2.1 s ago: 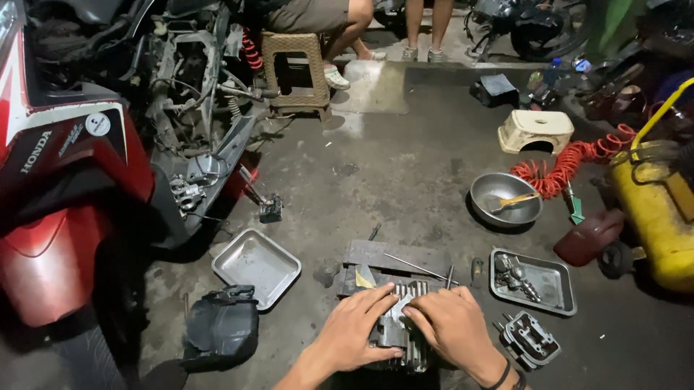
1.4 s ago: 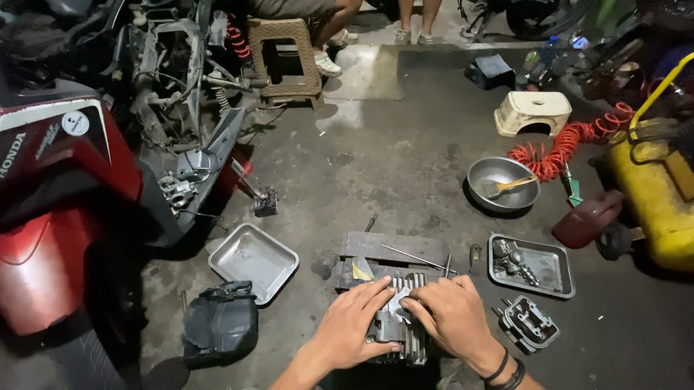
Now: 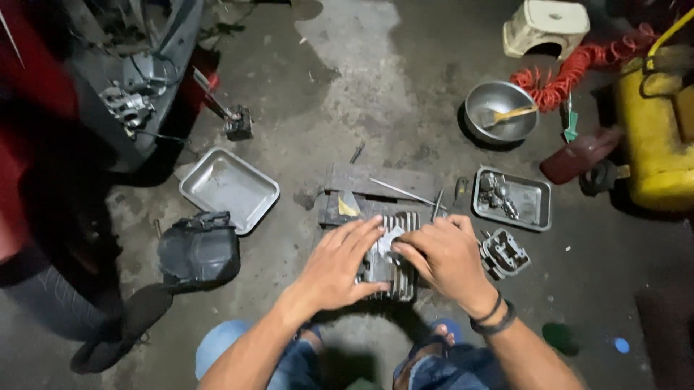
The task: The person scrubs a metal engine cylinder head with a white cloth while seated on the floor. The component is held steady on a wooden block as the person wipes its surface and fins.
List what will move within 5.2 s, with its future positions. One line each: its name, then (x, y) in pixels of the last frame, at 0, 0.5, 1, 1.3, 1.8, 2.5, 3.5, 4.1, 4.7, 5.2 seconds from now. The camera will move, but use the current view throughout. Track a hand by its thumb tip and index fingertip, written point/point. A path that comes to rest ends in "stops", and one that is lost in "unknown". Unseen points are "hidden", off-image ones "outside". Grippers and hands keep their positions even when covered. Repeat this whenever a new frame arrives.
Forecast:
finned metal cylinder head: (390, 256) (391, 254) (379, 258) (384, 260) (391, 254) (388, 251) (390, 249) (388, 247) (389, 245) (388, 241)
left hand: (387, 290)/(382, 227) (385, 290)/(384, 228) (369, 288)/(360, 236) (372, 301)/(359, 245) (381, 282)/(369, 233) (382, 287)/(383, 236) (381, 284)/(374, 230) stops
right hand: (396, 245)/(403, 241) (395, 245)/(400, 243) (397, 252)/(396, 242) (404, 262)/(403, 250) (425, 253)/(414, 233) (417, 243)/(400, 234) (411, 241)/(397, 230) (419, 239)/(403, 230) stops

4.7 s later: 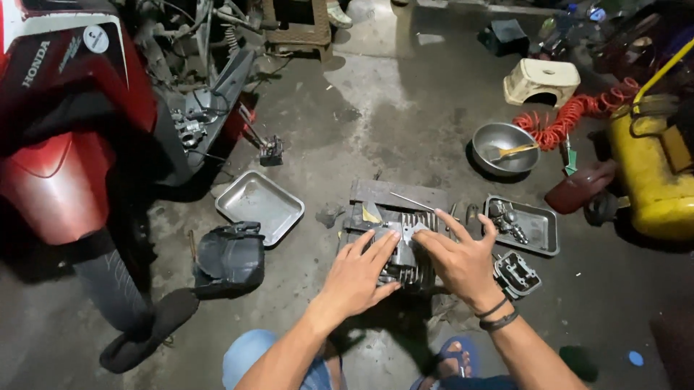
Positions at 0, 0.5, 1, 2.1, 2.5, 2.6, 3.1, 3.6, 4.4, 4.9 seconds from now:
thin metal scraper blade: hidden hidden hidden (460, 241) (438, 242) (434, 240) (439, 234) (436, 240) stops
left hand: (396, 287)/(397, 234) (394, 289)/(395, 236) (396, 287)/(397, 233) (407, 275)/(393, 219) (408, 284)/(397, 221) (406, 283)/(397, 221) (405, 283)/(395, 221) (406, 277)/(395, 217) stops
right hand: (431, 237)/(418, 232) (431, 240)/(420, 236) (443, 235)/(429, 229) (471, 245)/(476, 236) (448, 245)/(451, 240) (448, 243)/(448, 240) (451, 239)/(453, 235) (441, 235)/(444, 233) stops

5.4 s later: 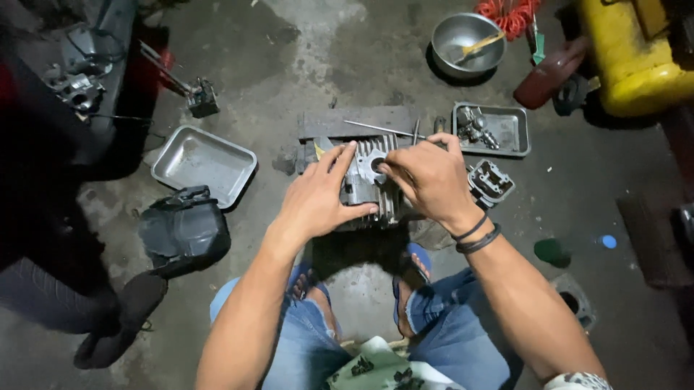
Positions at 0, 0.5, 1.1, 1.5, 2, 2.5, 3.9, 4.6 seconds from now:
right hand: (385, 165)/(389, 161) (380, 159)/(386, 157) (376, 155)/(381, 158) (376, 160)/(384, 159) (378, 160)/(381, 160) (376, 158)/(383, 157) (376, 150)/(382, 156) (379, 152)/(387, 150)

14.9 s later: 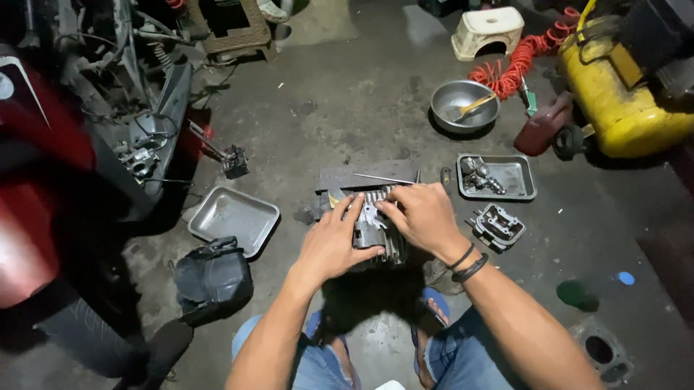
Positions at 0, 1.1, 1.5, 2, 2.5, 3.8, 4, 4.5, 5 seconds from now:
right hand: (382, 205)/(389, 202) (388, 201)/(395, 202) (381, 206)/(390, 206) (382, 201)/(384, 199) (396, 186)/(385, 175) (382, 200)/(376, 189) (383, 201)/(382, 194) (378, 209)/(384, 206) (383, 204)/(391, 202)

